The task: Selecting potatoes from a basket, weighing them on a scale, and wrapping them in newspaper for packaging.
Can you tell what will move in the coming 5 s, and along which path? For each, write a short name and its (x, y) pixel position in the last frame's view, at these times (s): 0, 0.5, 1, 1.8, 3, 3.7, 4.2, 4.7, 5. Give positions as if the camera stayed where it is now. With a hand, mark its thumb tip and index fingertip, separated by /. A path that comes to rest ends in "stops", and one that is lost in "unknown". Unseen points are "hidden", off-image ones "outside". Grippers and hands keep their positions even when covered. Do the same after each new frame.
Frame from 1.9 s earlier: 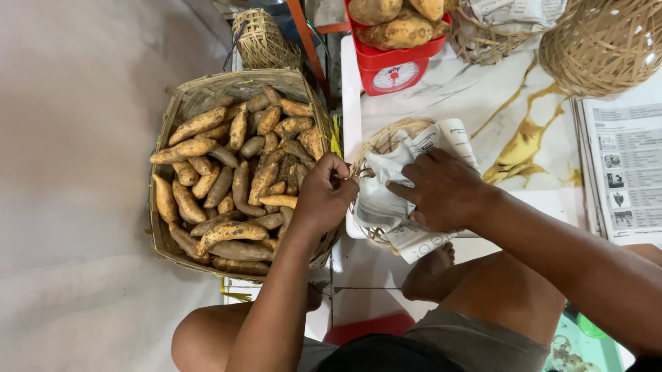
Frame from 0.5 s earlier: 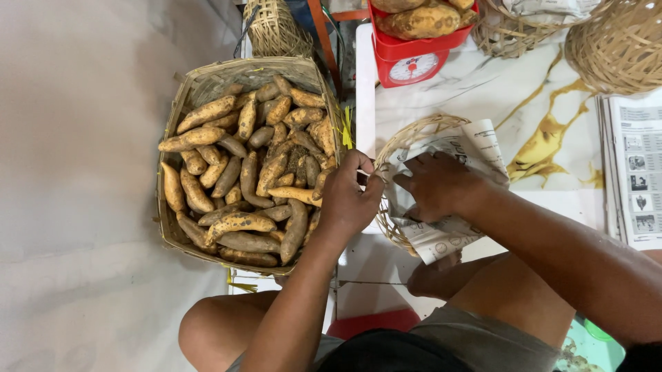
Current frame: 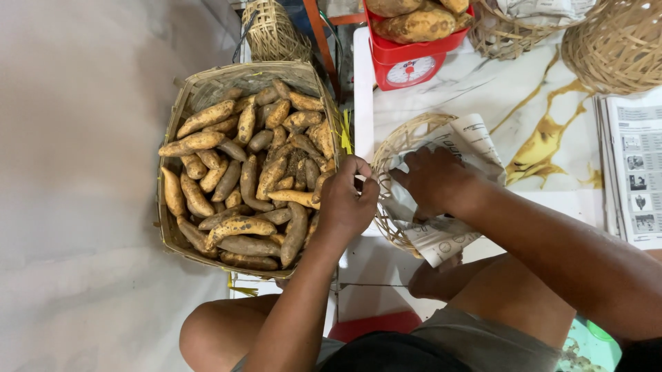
small open-weave bamboo basket: (422, 181) (421, 189) (417, 192) (418, 192) (363, 172) (385, 173) (402, 180) (407, 171) (406, 191)
crumpled printed paper sheet: (445, 188) (439, 196) (436, 197) (436, 200) (408, 172) (405, 150) (417, 160) (425, 151) hidden
printed paper sheet with clock drawings: (639, 170) (639, 170) (639, 170) (639, 170) (639, 170) (639, 170) outside hidden (483, 138)
left hand: (370, 183)/(368, 178) (361, 189)/(360, 183) (361, 194)/(361, 189) (362, 195)/(361, 191) (314, 177)/(311, 177) (351, 201)/(344, 193) (368, 207)/(363, 210) (370, 203)/(356, 195) (368, 201)/(354, 188)
right hand: (415, 220)/(398, 171) (401, 228)/(402, 191) (402, 211)/(396, 184) (399, 227)/(395, 190) (516, 126)/(518, 118) (613, 186)/(618, 194) (636, 193)/(642, 197) (624, 190)/(618, 210) (450, 200)/(439, 195)

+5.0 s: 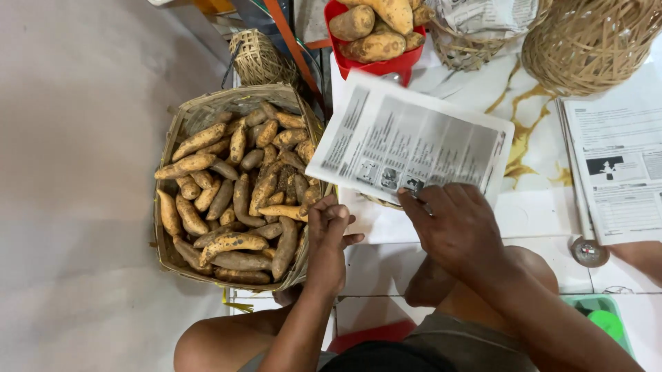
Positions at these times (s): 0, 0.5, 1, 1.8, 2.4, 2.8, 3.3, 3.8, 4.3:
small open-weave bamboo basket: (381, 199) (369, 217) (359, 220) (355, 217) (355, 217) (354, 218) hidden hidden hidden
crumpled printed paper sheet: hidden hidden hidden (420, 116) hidden hidden hidden (411, 104) (414, 104)
printed paper sheet with clock drawings: (412, 145) (401, 152) (386, 165) (383, 170) (385, 172) (385, 175) (388, 163) (384, 166) (390, 167)
left hand: (343, 211)/(333, 200) (354, 204)/(338, 184) (340, 201)/(334, 190) (338, 196)/(333, 195) (338, 192)/(333, 197) (335, 192)/(332, 198) (330, 194)/(329, 201) stops
right hand: (415, 204)/(405, 200) (377, 218)/(377, 208) (443, 143)/(449, 123) (432, 152)/(438, 153) (440, 148)/(438, 118) (453, 133)/(456, 128) (439, 136)/(444, 130) (436, 142)/(434, 138) (434, 149)/(446, 150)

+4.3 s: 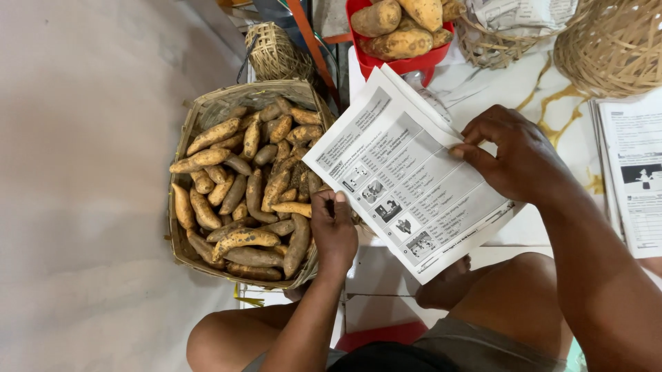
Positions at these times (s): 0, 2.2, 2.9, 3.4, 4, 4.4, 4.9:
small open-weave bamboo basket: hidden hidden (393, 240) (410, 229) (407, 118) (425, 142) (419, 146)
crumpled printed paper sheet: (434, 103) (419, 107) hidden hidden (392, 113) (381, 140) (368, 150)
printed paper sheet with clock drawings: (409, 176) (401, 180) (408, 176) (388, 179) (417, 194) (407, 224) (400, 225)
folded printed paper sheet with pictures: (419, 103) (634, 181) stops
left hand: (339, 195)/(342, 202) (326, 203)/(328, 207) (296, 201)/(311, 201) (310, 163)/(321, 157) (344, 205)/(358, 201) (272, 226)/(275, 223) (323, 200)/(322, 136)
right hand: (454, 152)/(466, 153) (635, 174)/(637, 161) (471, 183)/(469, 179) (449, 142)/(471, 154) (487, 170)/(517, 208) (468, 177)/(463, 151) (460, 175)/(450, 159)

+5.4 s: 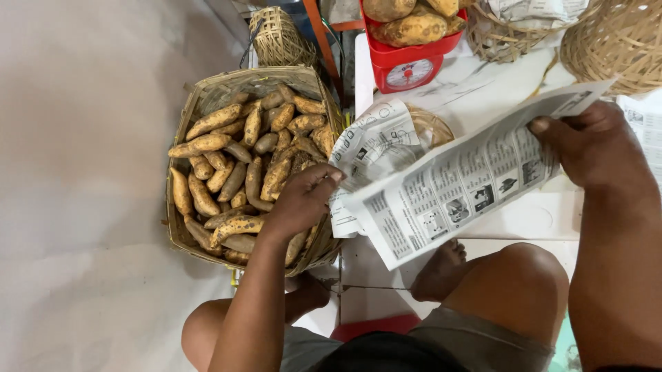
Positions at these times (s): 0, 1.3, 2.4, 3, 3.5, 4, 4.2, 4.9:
small open-weave bamboo basket: (419, 139) hidden hidden hidden hidden (410, 186) (414, 188) hidden
crumpled printed paper sheet: (374, 155) hidden hidden hidden hidden (373, 161) (370, 175) hidden
printed paper sheet with clock drawings: (465, 178) (392, 171) (393, 170) (415, 166) (388, 148) (427, 121) (420, 121) (425, 170)
left hand: (336, 176)/(347, 182) (346, 188)/(329, 199) (335, 176)/(328, 198) (326, 172)/(309, 195) (324, 166)/(327, 186) (350, 167)/(325, 127) (340, 161)/(341, 153) (342, 178)/(347, 161)
right hand: (536, 123)/(532, 110) (353, 163)/(341, 167) (448, 129)/(440, 134) (612, 192)/(593, 172) (410, 218)/(403, 209) (468, 182)/(452, 176) (472, 182)/(456, 177) (425, 260)/(409, 234)

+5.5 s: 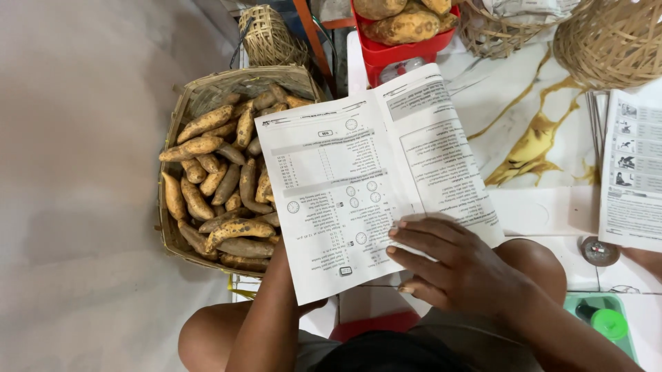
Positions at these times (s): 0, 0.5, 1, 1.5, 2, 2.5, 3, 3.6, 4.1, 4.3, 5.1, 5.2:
small open-weave bamboo basket: hidden hidden (393, 187) (391, 174) (390, 169) (398, 169) stops
crumpled printed paper sheet: hidden hidden (378, 240) (375, 227) stops
printed paper sheet with clock drawings: (378, 181) (372, 179) (399, 161) (407, 160) (410, 160) (416, 156) stops
left hand: (332, 169)/(342, 170) (334, 176)/(341, 166) (332, 187)/(331, 154) (335, 184)/(339, 150) (336, 183)/(342, 145) (340, 182)/(349, 145) (338, 180)/(348, 141) (340, 180)/(348, 141) stops
right hand: (397, 285)/(391, 253) (379, 210)/(355, 183) (387, 195)/(384, 192) (405, 187)/(416, 192) (400, 174)/(399, 164) (406, 194)/(400, 189) (395, 207)/(398, 204) (404, 205)/(400, 192) (405, 192)/(408, 188) (395, 204)/(389, 172) (390, 213)/(393, 202) (392, 214)/(387, 200)

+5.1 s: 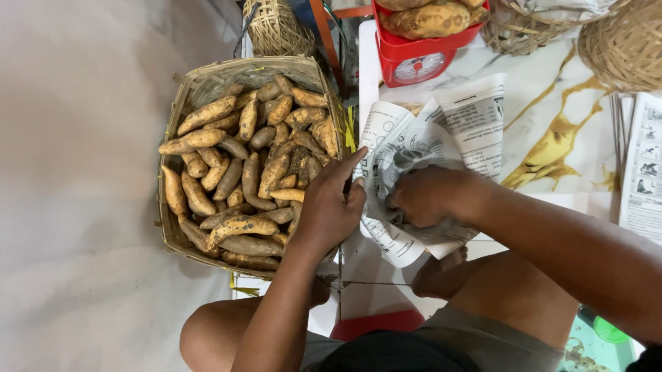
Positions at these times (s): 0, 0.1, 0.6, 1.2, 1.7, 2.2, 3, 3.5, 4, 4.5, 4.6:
right hand: (403, 217)/(405, 204) (405, 218)/(398, 202) (411, 223)/(413, 208) (394, 185)/(391, 169) (407, 212)/(392, 186) (394, 186)/(412, 173) (393, 206)/(405, 203) (406, 211)/(403, 204) (413, 224)/(407, 176) (414, 226)/(423, 211) (416, 223)/(424, 212)

